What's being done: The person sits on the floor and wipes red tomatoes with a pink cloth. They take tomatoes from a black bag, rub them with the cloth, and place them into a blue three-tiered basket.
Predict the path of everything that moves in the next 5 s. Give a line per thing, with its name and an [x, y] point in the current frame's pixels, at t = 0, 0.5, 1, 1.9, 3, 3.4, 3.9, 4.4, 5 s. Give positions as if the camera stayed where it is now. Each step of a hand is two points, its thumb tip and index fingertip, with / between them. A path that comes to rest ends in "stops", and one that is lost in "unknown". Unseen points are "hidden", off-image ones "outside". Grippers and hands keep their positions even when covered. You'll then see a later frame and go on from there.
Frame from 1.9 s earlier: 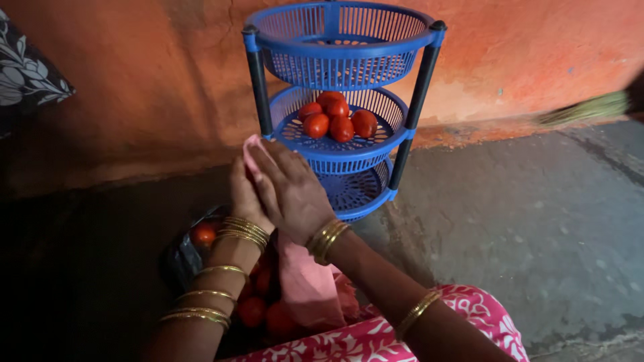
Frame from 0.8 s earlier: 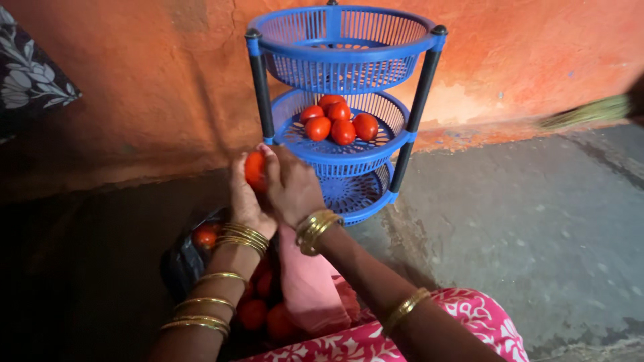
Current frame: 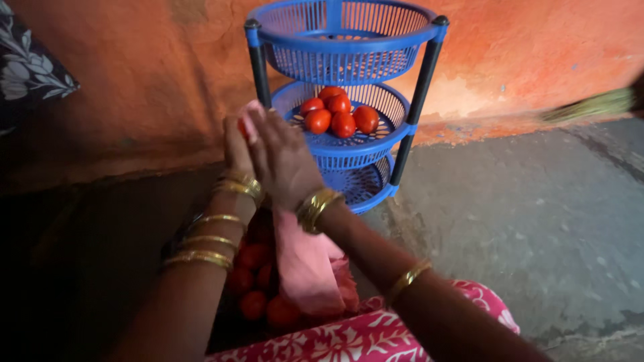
red tomato: [243, 128] [261, 138] [254, 143] [258, 157] [352, 107] [325, 112] [331, 131] [344, 133] [326, 138]
pink cloth: [307, 259] [308, 253] [306, 265] [312, 253] [376, 260] stops
left hand: [232, 112]/[268, 112] [244, 125]/[272, 129] [246, 131]/[269, 135] [230, 131]/[246, 137] [283, 115]/[284, 104] [308, 126]/[298, 102] [332, 136]/[318, 135] [346, 136]/[336, 125] [343, 147]/[335, 119]
right hand: [259, 121]/[260, 111] [267, 123]/[266, 125] [261, 140]/[261, 124] [285, 145]/[289, 159] [346, 120]/[361, 91] [348, 126]/[345, 113] [352, 129]/[350, 123] [358, 133]/[350, 126] [386, 123]/[394, 109]

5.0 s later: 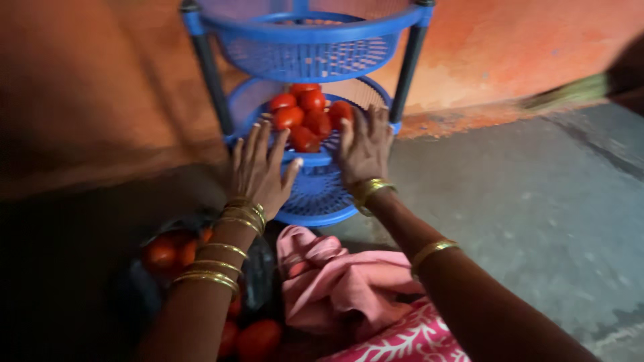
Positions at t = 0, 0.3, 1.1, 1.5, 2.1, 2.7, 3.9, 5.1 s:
pink cloth: [344, 282] [344, 282] [344, 282] [344, 282] [344, 282] [344, 282] [320, 298] outside
black plastic bag: [196, 271] [196, 271] [167, 295] [144, 313] [141, 318] [135, 328] [62, 353] [62, 353]
left hand: [296, 160]/[284, 127] [232, 188]/[238, 166] [187, 276]/[191, 265] [131, 276]/[134, 268] [109, 264]/[99, 255] [130, 268]/[129, 259] [111, 224]/[157, 220] [158, 201]/[188, 195]
right hand: [346, 127]/[354, 109] [345, 154]/[340, 133] [243, 282]/[234, 269] [198, 321]/[190, 298] [193, 307]/[183, 279] [186, 307]/[179, 272] [295, 273]/[312, 266] [156, 239]/[133, 229]

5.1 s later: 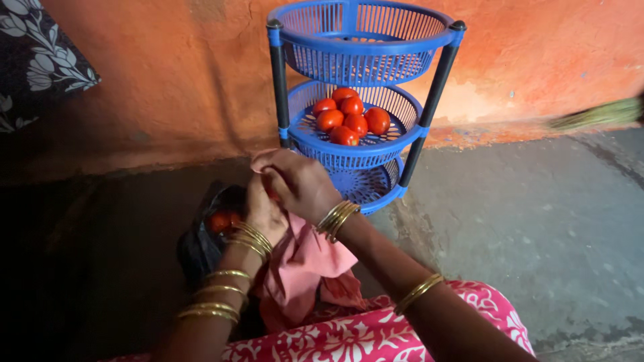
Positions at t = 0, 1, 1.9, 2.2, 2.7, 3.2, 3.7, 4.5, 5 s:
red tomato: hidden hidden hidden hidden [287, 174] [277, 174] [280, 175] [287, 154] hidden
pink cloth: [305, 259] [310, 252] [319, 240] [318, 252] [318, 240] [316, 235] [316, 233] [318, 246] [332, 248]
left hand: [259, 162]/[278, 162] [268, 156]/[291, 156] [283, 165]/[305, 159] [285, 157]/[302, 158] [271, 156]/[299, 162] [261, 158]/[291, 157] [265, 159]/[291, 156] [274, 151]/[303, 146] [267, 147]/[295, 140]
right hand: [274, 175]/[263, 165] [269, 161]/[267, 147] [289, 150]/[284, 156] [298, 161]/[297, 153] [302, 154]/[299, 142] [286, 148]/[290, 144] [285, 151]/[289, 140] [302, 154]/[296, 134] [290, 169]/[280, 144]

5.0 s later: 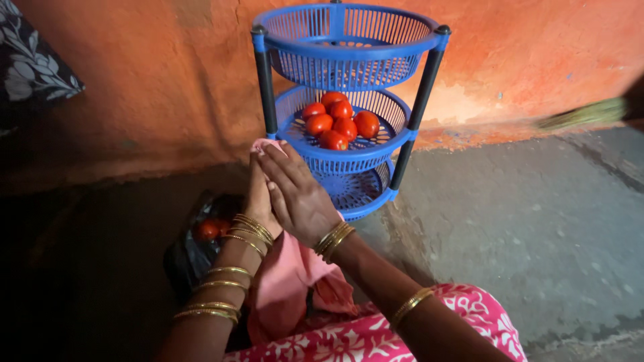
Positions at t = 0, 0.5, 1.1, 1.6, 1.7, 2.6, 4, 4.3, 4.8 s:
pink cloth: [292, 274] [293, 268] [298, 253] [301, 259] [299, 267] [299, 269] [303, 252] [298, 266] [300, 266]
left hand: [252, 154]/[281, 146] [261, 153]/[293, 148] [258, 152]/[289, 151] [261, 163]/[283, 164] [260, 161]/[284, 166] [262, 149]/[295, 147] [260, 154]/[283, 153] [272, 147]/[289, 144] [269, 148]/[293, 150]
right hand: [274, 177]/[263, 151] [275, 157]/[272, 135] [281, 142]/[276, 144] [289, 140]/[283, 144] [287, 147]/[282, 141] [293, 145]/[286, 136] [285, 134]/[283, 136] [278, 164]/[273, 136] [286, 149]/[282, 145]

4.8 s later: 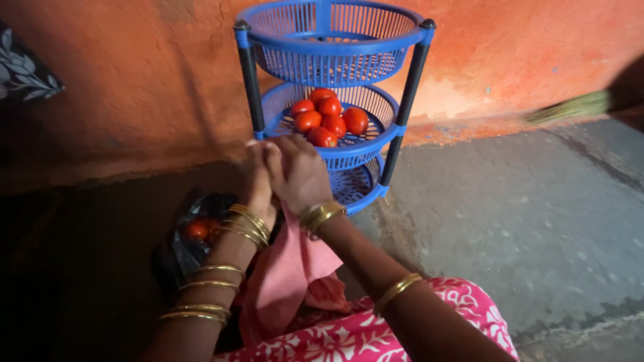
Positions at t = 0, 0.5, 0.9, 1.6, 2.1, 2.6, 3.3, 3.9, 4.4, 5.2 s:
red tomato: [262, 154] [267, 148] [270, 144] [270, 161] [269, 171] [254, 170] [255, 171] hidden hidden hidden
pink cloth: [289, 263] [285, 260] [291, 252] [297, 252] [300, 251] [288, 255] [287, 252] [286, 259] [288, 260] [300, 248]
left hand: [257, 146]/[282, 148] [246, 131]/[279, 129] [268, 131]/[262, 127] [286, 162]/[262, 138] [242, 150]/[270, 157] [235, 146]/[261, 154] [233, 149]/[256, 156] [237, 134]/[270, 136] [238, 146]/[256, 142] [265, 150]/[281, 150]
right hand: [271, 147]/[268, 143] [267, 136]/[262, 128] [292, 145]/[280, 159] [298, 170]/[300, 165] [289, 137]/[292, 130] [249, 165]/[262, 144] [253, 170]/[266, 143] [250, 163]/[246, 141] [254, 180]/[237, 155] [275, 141]/[282, 143]

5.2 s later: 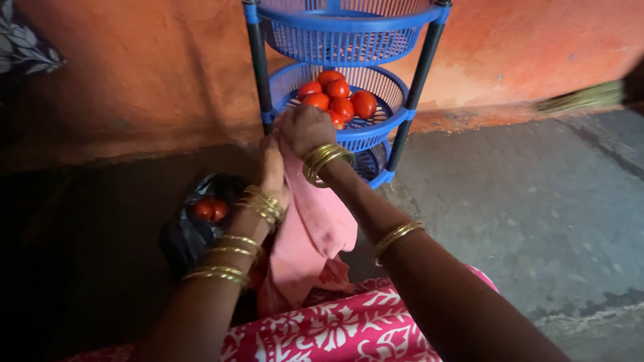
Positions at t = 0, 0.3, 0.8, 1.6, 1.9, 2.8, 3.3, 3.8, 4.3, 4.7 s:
red tomato: hidden [279, 145] [274, 143] [266, 140] hidden hidden hidden [284, 137] stops
pink cloth: [307, 229] [305, 227] [301, 241] [304, 247] [303, 235] [304, 242] [299, 245] [304, 235] [305, 238] [308, 226]
left hand: [274, 130]/[290, 130] [272, 134]/[295, 130] [266, 125]/[293, 123] [248, 133]/[283, 131] [262, 130]/[285, 129] [267, 125]/[297, 125] [260, 119]/[296, 113] [259, 128]/[288, 134] [276, 124]/[296, 128] [277, 131]/[304, 136]
right hand: [284, 120]/[290, 123] [309, 117]/[306, 116] [279, 127]/[285, 99] [281, 122]/[279, 122] [278, 123]/[285, 124] [290, 145]/[288, 115] [283, 134]/[284, 109] [312, 119]/[305, 132] [294, 126]/[291, 110] [304, 115]/[299, 122]

